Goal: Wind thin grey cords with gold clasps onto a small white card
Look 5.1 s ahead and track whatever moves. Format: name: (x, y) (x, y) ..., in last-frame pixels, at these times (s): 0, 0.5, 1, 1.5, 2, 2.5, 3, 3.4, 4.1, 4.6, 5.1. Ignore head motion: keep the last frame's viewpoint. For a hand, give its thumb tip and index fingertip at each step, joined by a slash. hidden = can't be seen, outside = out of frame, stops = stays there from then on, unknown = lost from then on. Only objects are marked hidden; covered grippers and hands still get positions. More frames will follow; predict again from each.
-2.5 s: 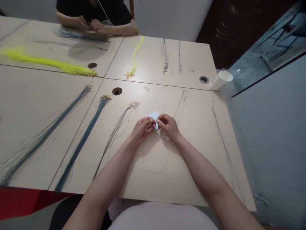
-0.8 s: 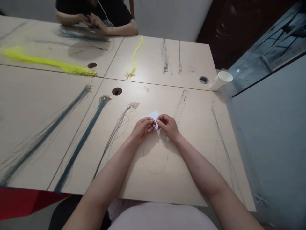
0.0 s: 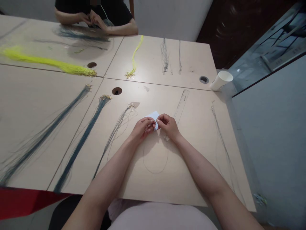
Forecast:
thin grey cord with gold clasp: (155, 173) (156, 173) (156, 172) (156, 171) (158, 169) (158, 164) (161, 191) (153, 203) (150, 197) stops
left hand: (154, 122)/(153, 123) (154, 121)/(153, 123) (156, 122)/(155, 123) (156, 123)/(156, 124) (155, 121)/(154, 122) (152, 125)/(150, 125) (148, 147)/(151, 149) (138, 154)/(141, 156) (138, 157)/(137, 156) (133, 157)/(133, 153) (140, 159)/(140, 158)
right hand: (157, 121)/(158, 123) (158, 121)/(158, 123) (158, 121)/(158, 122) (158, 121)/(158, 123) (163, 116)/(162, 118) (166, 115)/(166, 116) (158, 148)/(159, 150) (148, 158)/(152, 158) (146, 159)/(146, 161) (147, 157)/(150, 157) (148, 157)/(150, 158)

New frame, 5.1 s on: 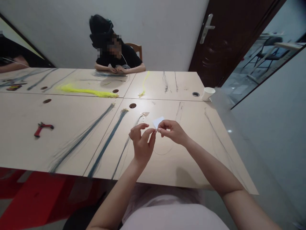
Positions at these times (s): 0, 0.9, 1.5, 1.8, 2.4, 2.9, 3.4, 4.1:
thin grey cord with gold clasp: (161, 154) (162, 154) (162, 153) (162, 154) (162, 154) (162, 153) (161, 154) (130, 145)
right hand: (159, 130)/(160, 132) (159, 130)/(160, 132) (159, 130)/(160, 132) (158, 130)/(159, 132) (159, 132)/(160, 133) (158, 130)/(159, 133) (158, 130)/(160, 131) (154, 122)/(156, 124)

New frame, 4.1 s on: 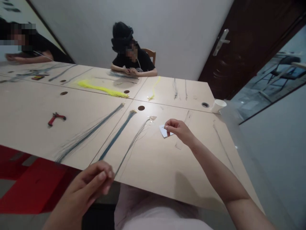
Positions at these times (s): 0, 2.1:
thin grey cord with gold clasp: (139, 147) (104, 130)
right hand: (165, 127)/(166, 129) (137, 110)/(136, 111)

